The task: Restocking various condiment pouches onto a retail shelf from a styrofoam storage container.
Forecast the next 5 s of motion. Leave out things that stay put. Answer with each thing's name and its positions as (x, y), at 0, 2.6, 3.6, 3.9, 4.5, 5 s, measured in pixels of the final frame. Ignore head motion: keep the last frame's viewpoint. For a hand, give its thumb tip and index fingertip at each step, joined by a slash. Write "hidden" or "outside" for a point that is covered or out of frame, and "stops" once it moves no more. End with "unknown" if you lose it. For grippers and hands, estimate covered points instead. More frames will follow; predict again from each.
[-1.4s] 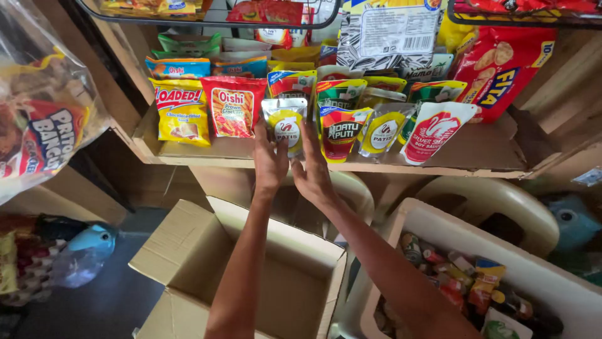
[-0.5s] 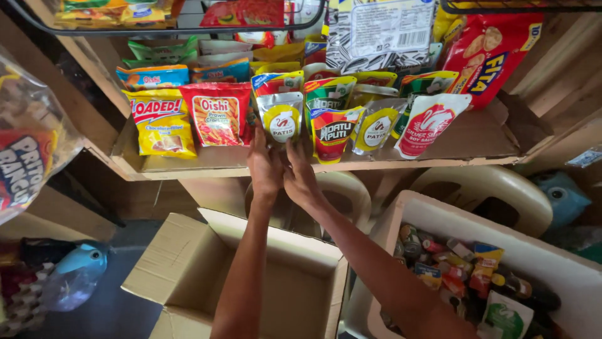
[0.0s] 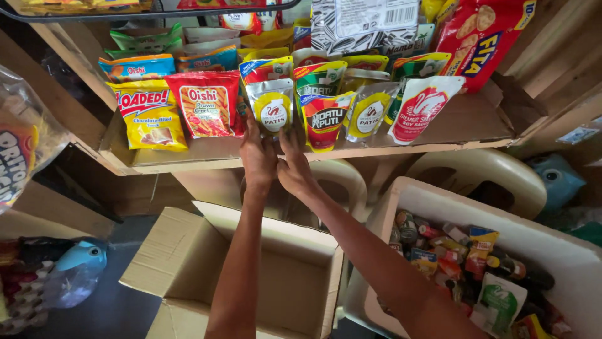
yellow and red Mang Tomas pouch: (479, 250) (474, 243) (438, 267) (428, 259) (433, 253) (437, 255)
left hand: (265, 139)/(250, 111) (567, 287)/(547, 272) (421, 265)/(424, 261) (413, 262)/(405, 255) (419, 269)/(411, 254) (418, 268)/(398, 254)
right hand: (283, 161)/(282, 127) (474, 241)/(479, 241) (434, 245)/(433, 240) (430, 278)/(421, 258) (439, 270)/(436, 254) (437, 272)/(433, 261)

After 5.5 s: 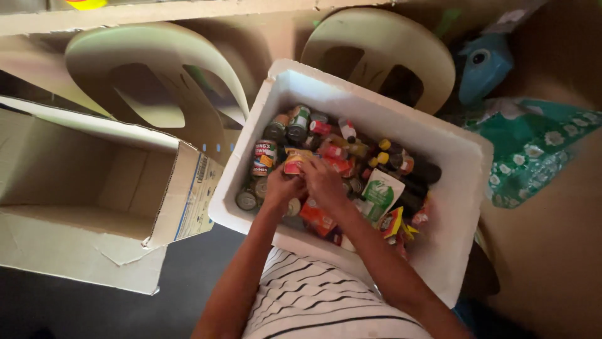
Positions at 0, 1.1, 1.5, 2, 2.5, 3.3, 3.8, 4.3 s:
yellow and red Mang Tomas pouch: (296, 162) (299, 165) (300, 167) (300, 169) (314, 174) (309, 170) (295, 165) (295, 166)
left hand: (303, 178)/(301, 167) (303, 175)/(302, 170) (303, 178)/(296, 164) (299, 183)/(297, 172) (299, 182)/(306, 181) (292, 176)/(304, 183) (287, 173)/(294, 172) (295, 178)/(297, 169)
right hand: (304, 175)/(303, 166) (305, 178)/(305, 170) (303, 186)/(302, 177) (308, 180)/(310, 173) (327, 149)/(319, 148) (331, 142)/(325, 139) (303, 181)/(305, 162) (309, 175)/(312, 161)

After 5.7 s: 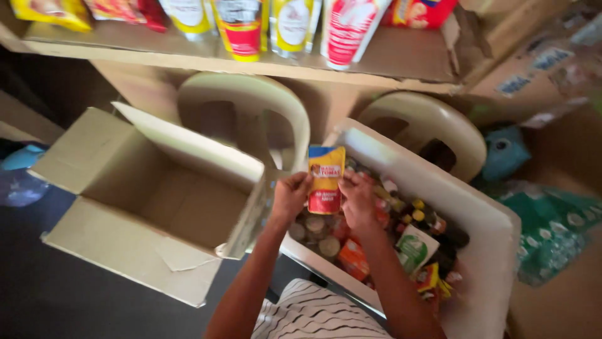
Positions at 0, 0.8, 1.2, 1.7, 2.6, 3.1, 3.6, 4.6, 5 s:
yellow and red Mang Tomas pouch: (325, 179) (186, 18) (181, 20) (182, 13) (181, 18) (186, 15) (184, 17) hidden hidden
left hand: (310, 176)/(315, 181) (158, 25)/(156, 14) (167, 26)/(162, 16) (185, 36)/(164, 16) (186, 44)/(155, 9) (189, 41)/(168, 19) (189, 47)/(157, 19) (337, 180)/(349, 164) (336, 205)/(331, 188)
right hand: (338, 179)/(334, 171) (196, 35)/(198, 23) (195, 40)/(199, 24) (200, 51)/(199, 26) (204, 67)/(215, 36) (203, 73)/(207, 36) (200, 73)/(204, 40) (353, 179)/(359, 162) (358, 200)/(358, 198)

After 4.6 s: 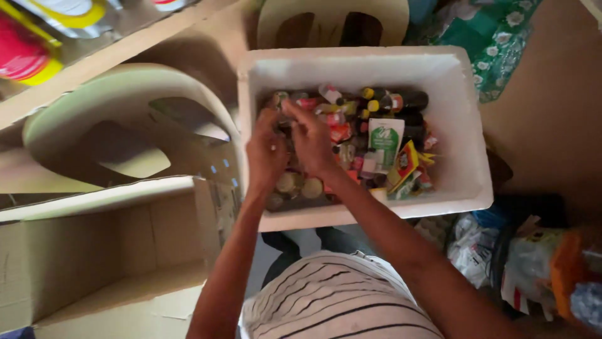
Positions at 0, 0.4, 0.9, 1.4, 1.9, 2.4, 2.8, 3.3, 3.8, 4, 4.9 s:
yellow and red Mang Tomas pouch: (293, 154) (309, 143) (312, 140) (325, 144) (325, 146) (317, 131) (318, 126) (317, 124) (318, 131) stops
left hand: (277, 135)/(277, 110) (299, 145)/(284, 131) (306, 143)/(303, 136) (307, 131)/(312, 131) (301, 134)/(308, 143) (306, 136)/(306, 133) (319, 138)/(306, 127) (313, 142)/(302, 129) (317, 143)/(311, 144) (316, 146)/(318, 155) (316, 150)/(320, 153)
right hand: (292, 121)/(286, 99) (317, 124)/(315, 121) (299, 140)/(296, 127) (316, 120)/(312, 125) (316, 114)/(318, 130) (316, 123)/(314, 110) (317, 140)/(311, 128) (321, 140)/(315, 126) (321, 138)/(315, 128) (321, 140)/(316, 132) (324, 144)/(325, 141)

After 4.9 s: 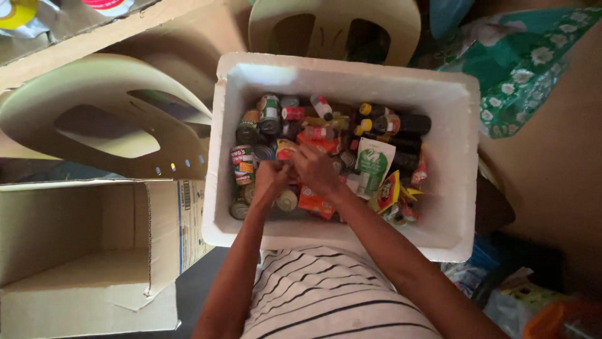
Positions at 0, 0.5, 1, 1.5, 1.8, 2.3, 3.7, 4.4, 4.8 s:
yellow and red Mang Tomas pouch: (286, 151) (290, 150) (301, 144) (289, 148) (294, 156) (257, 53) outside outside hidden
left hand: (290, 164)/(294, 167) (284, 162)/(283, 159) (288, 168)/(279, 144) (276, 146)/(281, 145) (277, 150)/(278, 152) (230, 64)/(226, 49) outside outside outside
right hand: (295, 162)/(298, 158) (302, 162)/(297, 145) (316, 140)/(302, 140) (305, 141)/(301, 147) (307, 149)/(310, 146) (282, 48)/(281, 41) outside outside outside

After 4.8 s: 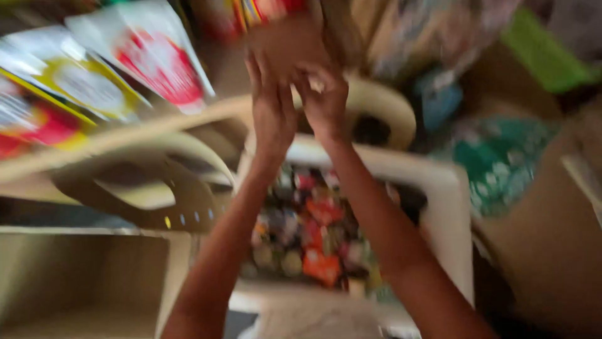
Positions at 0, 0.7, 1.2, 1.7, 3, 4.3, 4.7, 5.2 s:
silver and yellow Patis pouch: hidden hidden (318, 198) (308, 230) (300, 211) (309, 215) stops
left hand: (281, 76)/(260, 46) (323, 198)/(322, 183) (312, 208)/(314, 203) (292, 211)/(301, 213) (297, 225)/(296, 212) (307, 228)/(297, 216) (312, 226)/(297, 206) (312, 228)/(300, 207)
right hand: (297, 73)/(299, 62) (324, 189)/(325, 177) (316, 213)/(315, 208) (309, 201)/(308, 204) (312, 221)/(315, 217) (313, 233)/(309, 224) (318, 230)/(319, 227) (317, 228)/(318, 222)

